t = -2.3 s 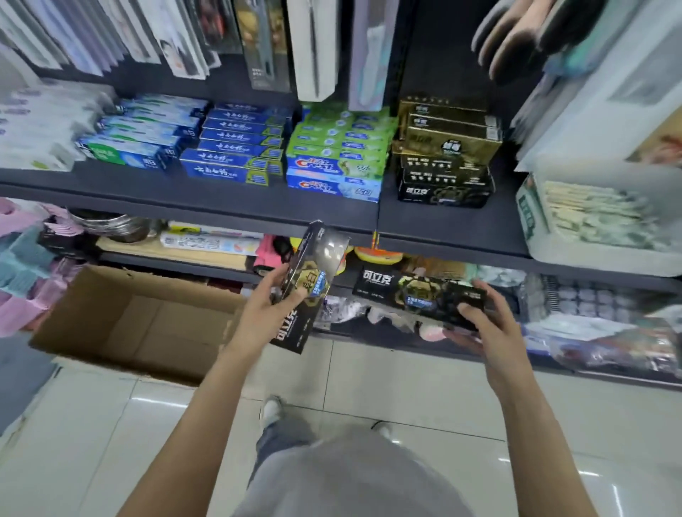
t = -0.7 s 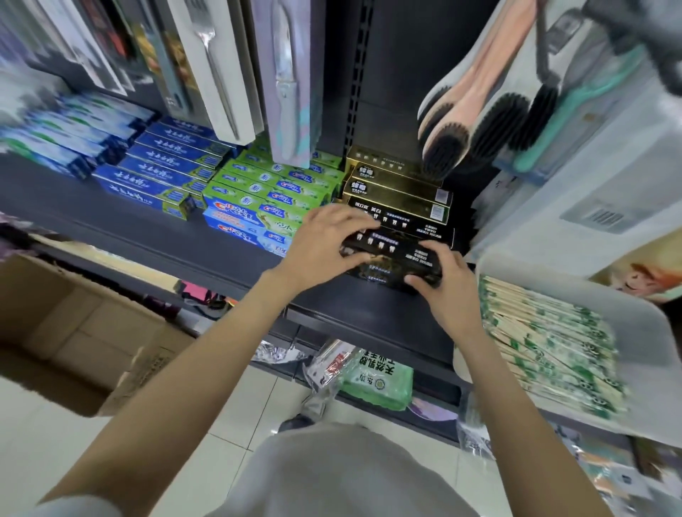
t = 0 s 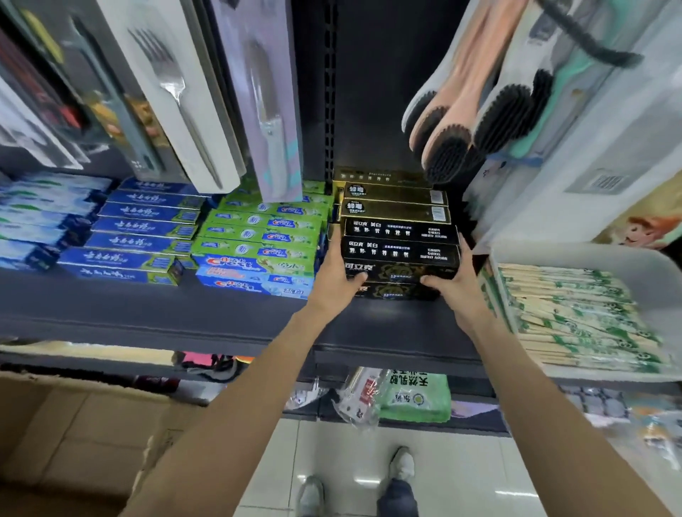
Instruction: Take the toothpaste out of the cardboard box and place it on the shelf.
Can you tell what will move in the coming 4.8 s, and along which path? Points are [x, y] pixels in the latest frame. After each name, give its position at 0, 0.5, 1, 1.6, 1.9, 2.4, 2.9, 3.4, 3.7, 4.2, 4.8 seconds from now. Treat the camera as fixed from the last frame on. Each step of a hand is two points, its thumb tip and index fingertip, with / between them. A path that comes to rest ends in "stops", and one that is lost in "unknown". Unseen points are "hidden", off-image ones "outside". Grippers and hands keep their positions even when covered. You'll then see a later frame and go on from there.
left hand: [364, 277]/[333, 225] [383, 263]/[353, 215] [377, 210]/[343, 175] [368, 207]/[340, 175] [358, 257]/[334, 221] [350, 280]/[328, 234] [362, 271]/[327, 232] [360, 199]/[341, 191] [346, 189]/[321, 192] [355, 180]/[332, 189] [368, 192]/[337, 178]
right hand: [418, 281]/[454, 234] [434, 234]/[456, 215] [415, 218]/[434, 192] [409, 203]/[425, 179] [440, 250]/[467, 222] [421, 276]/[449, 251] [423, 279]/[444, 253] [416, 214]/[431, 194] [412, 216]/[430, 193] [411, 214]/[427, 190] [415, 200]/[423, 189]

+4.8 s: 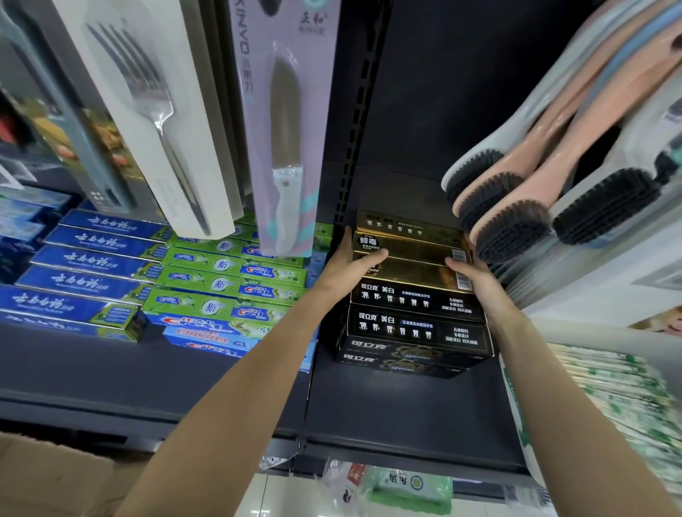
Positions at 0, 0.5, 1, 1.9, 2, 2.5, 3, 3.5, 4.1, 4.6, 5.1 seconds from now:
stack of green and blue Crest toothpaste boxes: [234, 290] [234, 290] [234, 290] [234, 290] [234, 290] [234, 290] [234, 290] [244, 288] [251, 288] [261, 284] [254, 287]
left hand: [388, 249]/[349, 224] [386, 241]/[370, 212] [378, 288]/[355, 255] [366, 359]/[362, 291] [361, 353]/[359, 291] [316, 405]/[303, 351] [195, 302]/[182, 240] [210, 325]/[218, 240] [217, 324]/[234, 244] [219, 274]/[228, 227] [223, 269]/[224, 224]
right hand: [441, 262]/[448, 246] [441, 259]/[445, 245] [457, 287]/[441, 282] [435, 374]/[482, 322] [441, 372]/[484, 320] [416, 451]/[426, 408] [263, 321]/[297, 281] [257, 293]/[291, 258] [266, 283]/[303, 250] [275, 257]/[308, 229] [273, 262]/[305, 236]

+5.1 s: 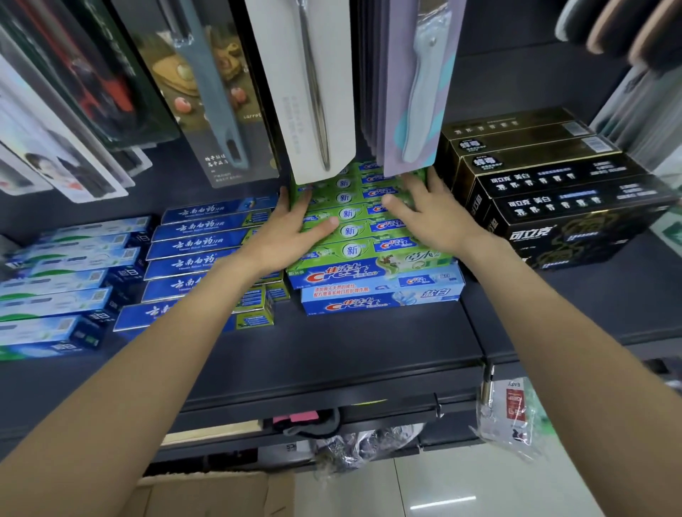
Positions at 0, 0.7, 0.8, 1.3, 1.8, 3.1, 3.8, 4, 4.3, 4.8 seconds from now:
left hand: [339, 217]/[314, 182] [341, 275]/[303, 218] [337, 287]/[290, 233] [343, 306]/[297, 245] [344, 309]/[301, 241] [313, 273]/[272, 236] [336, 282]/[289, 226] [329, 272]/[283, 230] [331, 274]/[282, 227] [328, 265]/[266, 204]
right hand: [384, 195]/[398, 166] [401, 241]/[424, 203] [399, 247]/[430, 202] [395, 286]/[417, 209] [401, 273]/[433, 200] [436, 275]/[449, 235] [429, 270]/[463, 227] [432, 279]/[469, 234] [430, 275]/[457, 235] [417, 284]/[453, 233]

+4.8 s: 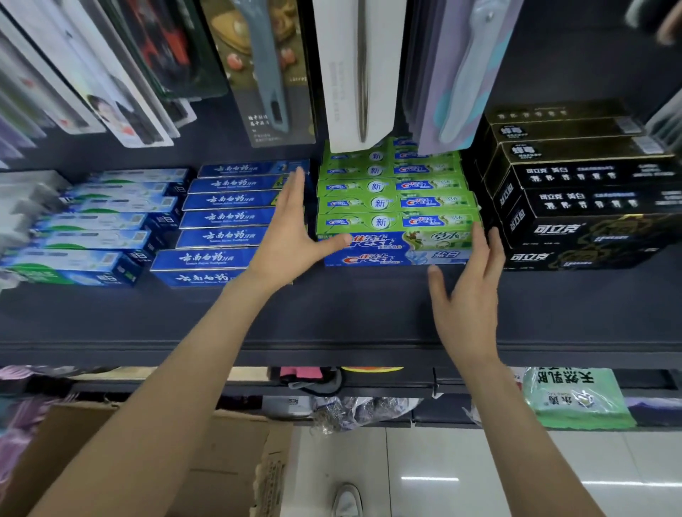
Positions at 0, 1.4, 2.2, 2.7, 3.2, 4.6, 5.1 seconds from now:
stack of dark blue toothpaste boxes: [229, 222] [229, 222] [229, 222] [234, 220] [245, 220] stops
left hand: [351, 236]/[299, 169] [374, 244]/[329, 163] [177, 285]/[147, 243] [223, 273]/[184, 218] [223, 213]/[189, 180] [232, 226]/[214, 185] [233, 226]/[216, 186]
right hand: [434, 264]/[477, 219] [440, 246]/[464, 192] [273, 291]/[272, 262] [240, 250]/[280, 214] [249, 194]/[271, 165] [244, 219]/[280, 188] [246, 215]/[281, 188]

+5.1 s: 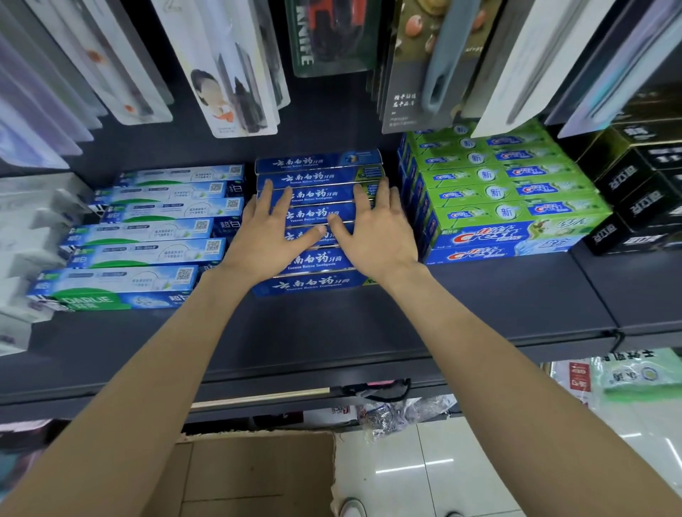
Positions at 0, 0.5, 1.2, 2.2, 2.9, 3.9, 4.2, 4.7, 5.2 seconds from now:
stack of green and blue Crest toothpaste boxes: [501, 194] [501, 194] [498, 190] [442, 188] stops
stack of dark blue toothpaste boxes: [320, 219] [320, 220] [316, 221] [363, 213] stops
stack of light blue Darlie toothpaste boxes: [144, 237] [144, 237] [144, 237] [144, 237] [149, 237] [150, 234] [178, 234] [181, 235] [166, 232]
left hand: [322, 227]/[287, 183] [400, 201]/[391, 163] [410, 200]/[406, 165] [120, 293]/[110, 259] [152, 300]/[123, 219] [138, 270]/[125, 219] [156, 219]/[134, 182] [162, 219]/[140, 181] [155, 208]/[123, 173]
right hand: [334, 214]/[363, 182] [484, 202]/[484, 189] [477, 213]/[494, 184] [165, 254]/[174, 217] [174, 225]/[197, 194] [170, 226]/[198, 193] [175, 197]/[206, 165] [166, 197]/[195, 166] [160, 228]/[199, 190]

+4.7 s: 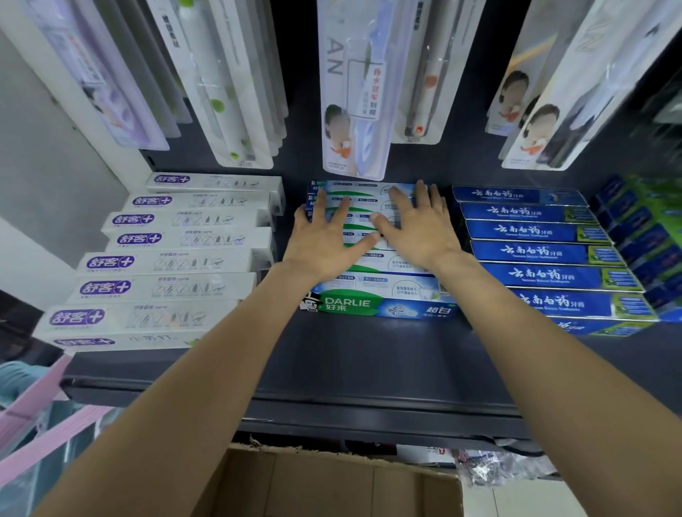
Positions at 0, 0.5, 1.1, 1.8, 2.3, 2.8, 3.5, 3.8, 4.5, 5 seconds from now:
stack of white toothpaste boxes: [168, 262] [168, 262] [168, 262] [168, 262] [174, 260] [175, 260] [207, 257] [176, 257] [181, 251] [170, 252]
left hand: [373, 233]/[345, 192] [366, 221]/[328, 183] [375, 272]/[356, 218] [318, 293]/[308, 233] [107, 241]/[86, 206] [129, 236]/[113, 209] [161, 199]/[156, 182] [107, 197]/[108, 169] [146, 324]/[115, 231] [134, 333]/[120, 244]
right hand: [375, 212]/[394, 185] [381, 242]/[408, 209] [386, 239]/[405, 210] [361, 254]/[363, 231] [200, 260]/[243, 224] [186, 274]/[213, 230] [229, 209]/[259, 181] [200, 225]/[238, 192] [201, 334]/[219, 244] [192, 332]/[217, 238]

